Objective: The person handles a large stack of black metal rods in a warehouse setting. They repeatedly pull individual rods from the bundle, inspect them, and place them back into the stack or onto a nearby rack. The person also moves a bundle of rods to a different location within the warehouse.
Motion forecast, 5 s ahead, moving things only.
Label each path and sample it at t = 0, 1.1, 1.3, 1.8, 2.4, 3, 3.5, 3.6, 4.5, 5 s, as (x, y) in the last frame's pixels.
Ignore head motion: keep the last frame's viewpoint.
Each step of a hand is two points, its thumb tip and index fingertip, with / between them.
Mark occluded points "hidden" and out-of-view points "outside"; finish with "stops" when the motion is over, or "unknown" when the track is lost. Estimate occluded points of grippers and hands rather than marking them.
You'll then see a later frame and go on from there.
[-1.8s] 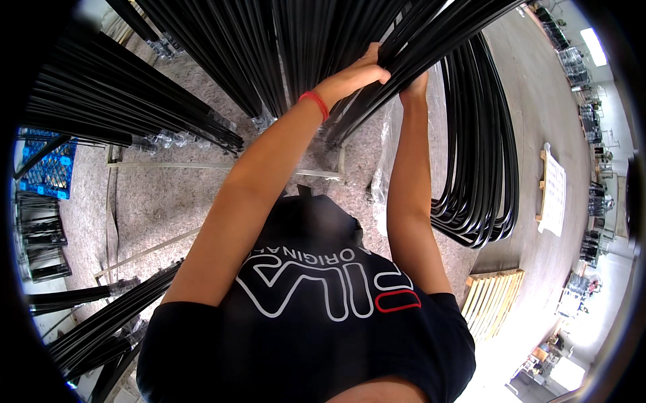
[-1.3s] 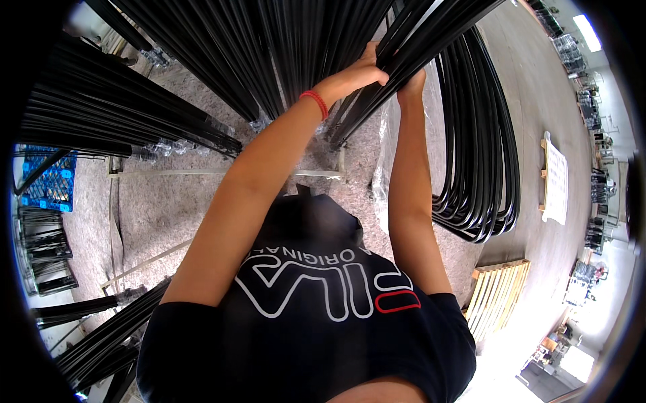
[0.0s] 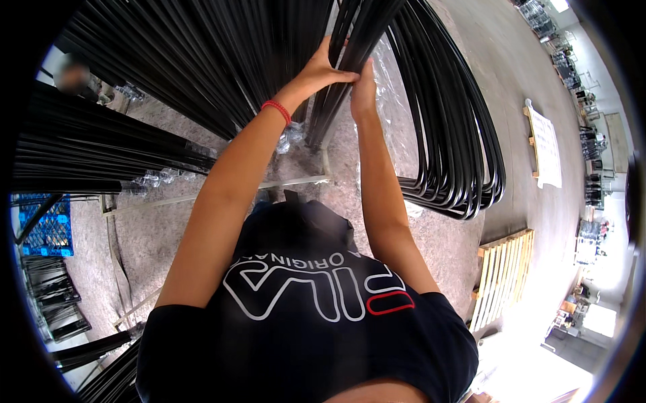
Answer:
left hand: (357, 77)/(340, 39) (352, 66)/(332, 34) (329, 35)/(331, 28) (338, 44)/(339, 32) (344, 50)/(333, 41) (353, 64)/(332, 43) (362, 76)/(334, 48) (361, 74)/(330, 49) (358, 75)/(331, 49) (357, 78)/(338, 52)
right hand: (373, 58)/(353, 47) (386, 67)/(366, 53) (384, 66)/(366, 54) (373, 63)/(356, 50) (369, 62)/(351, 55) (371, 63)/(352, 55) (362, 74)/(361, 57) (345, 81)/(362, 58) (323, 79)/(344, 76) (326, 81)/(343, 76)

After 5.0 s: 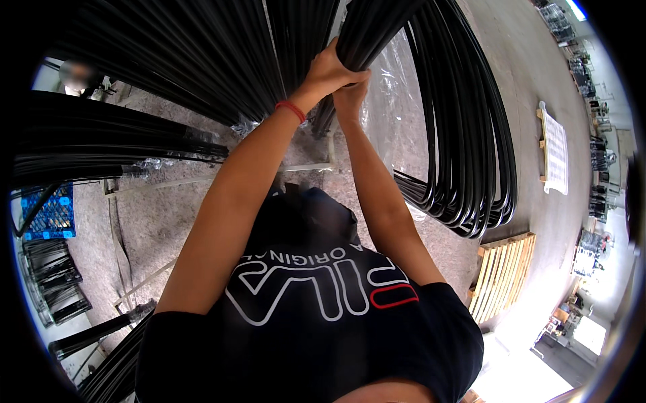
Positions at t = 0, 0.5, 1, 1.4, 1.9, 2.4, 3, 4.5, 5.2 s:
thick bundle of black bent metal rods: (363, 38) (362, 38) (360, 28) (358, 23) (358, 23) (353, 20) (115, 104) (115, 104) hidden
left hand: (368, 73)/(348, 42) (371, 72)/(351, 40) (366, 69)/(351, 42) (361, 68)/(349, 42) (363, 66)/(351, 42) (355, 67)/(328, 41) (109, 301)/(82, 316) (129, 214)/(127, 205) (101, 179)/(101, 172)
right hand: (334, 73)/(352, 68) (335, 73)/(355, 68) (331, 73)/(354, 68) (322, 77)/(368, 58) (340, 64)/(360, 58) (329, 69)/(346, 59) (209, 290)/(170, 205) (96, 197)/(94, 193) (104, 174)/(102, 170)

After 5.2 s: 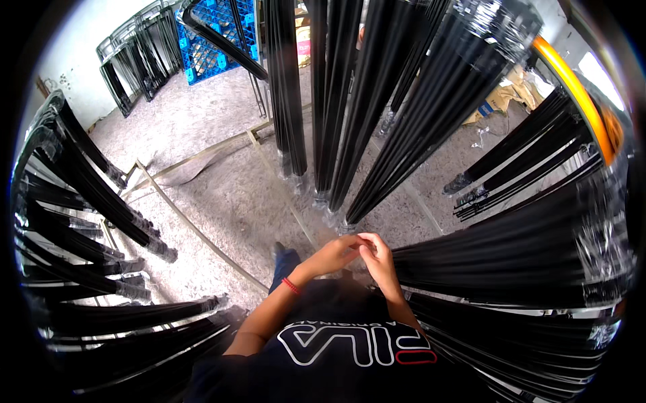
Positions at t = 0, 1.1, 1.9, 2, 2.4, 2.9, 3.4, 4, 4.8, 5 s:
thin bundle of black U-shaped rods: (259, 91) (259, 91) (259, 91) (259, 91) (259, 91) (259, 91) (291, 48) (294, 61) (276, 81) (270, 80)
left hand: (358, 253)/(363, 243) (190, 140)/(193, 138) (205, 79)/(209, 78) (207, 74)/(211, 73) (183, 75)/(187, 73) (170, 79)/(173, 78) (177, 69)/(180, 69) (217, 49)/(219, 51) (226, 39)/(227, 41) (227, 42)/(228, 44)
right hand: (360, 246)/(359, 235) (217, 81)/(224, 67) (207, 47)/(214, 30) (213, 50)/(220, 33) (224, 96)/(237, 90) (236, 65)/(250, 64) (254, 43)/(259, 47) (261, 49)/(260, 54) (261, 52)/(257, 55) (258, 51)/(254, 54)

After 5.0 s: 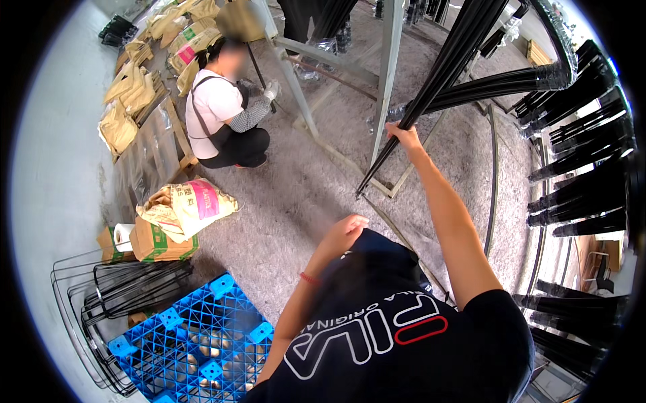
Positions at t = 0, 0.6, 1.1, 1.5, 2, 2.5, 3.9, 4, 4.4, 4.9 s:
thin bundle of black U-shaped rods: (429, 93) (442, 93) (451, 107) (453, 104) (450, 104) (452, 97) (457, 96) (465, 99) (472, 103) (473, 108)
left hand: (361, 227)/(366, 221) (381, 182)/(385, 178) (379, 163)/(384, 157) (384, 161)/(390, 155) (388, 155)/(390, 148) (397, 159)/(405, 146) (410, 134)/(410, 139) (412, 137)/(412, 141) stops
right hand: (387, 125)/(391, 134) (384, 135)/(385, 143) (395, 136)/(395, 144) (397, 137)/(396, 144) (391, 140)/(390, 146) (390, 139)/(388, 142) (390, 140)/(399, 137) (391, 144)/(401, 140) (393, 151)/(403, 146) (399, 153)/(407, 148)

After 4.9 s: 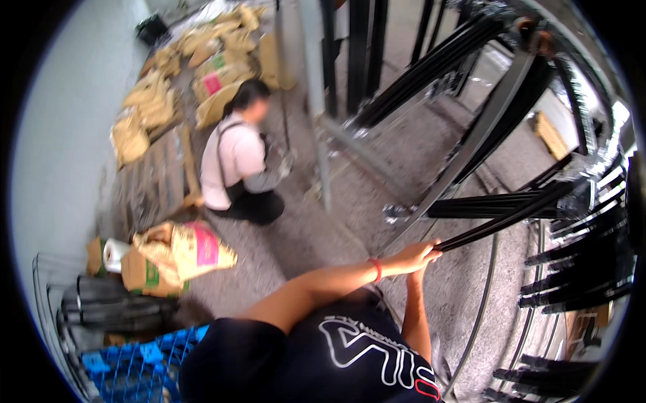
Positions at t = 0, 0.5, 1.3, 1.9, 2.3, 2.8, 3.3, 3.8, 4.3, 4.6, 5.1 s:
thin bundle of black U-shaped rods: (495, 226) (495, 228) (496, 225) (493, 221) (493, 223) (488, 220) (483, 213) (480, 211) (478, 209) (477, 210) (474, 216)
left hand: (438, 254)/(435, 251) (443, 253)/(437, 251) (441, 253)/(436, 249) (436, 253)/(432, 250) (434, 256)/(430, 252) (433, 255)/(431, 250) (429, 253)/(429, 245) (428, 253)/(428, 249) (426, 254)/(428, 251) (424, 255)/(422, 254) (417, 256)/(415, 257)
right hand: (414, 252)/(421, 246) (417, 255)/(422, 249) (418, 251)/(421, 245) (411, 250)/(418, 247) (408, 251)/(417, 247) (404, 251)/(415, 245) (396, 251)/(411, 243) (390, 249)/(406, 239) (398, 245)/(406, 241) (393, 245)/(400, 242) (390, 251)/(399, 244)

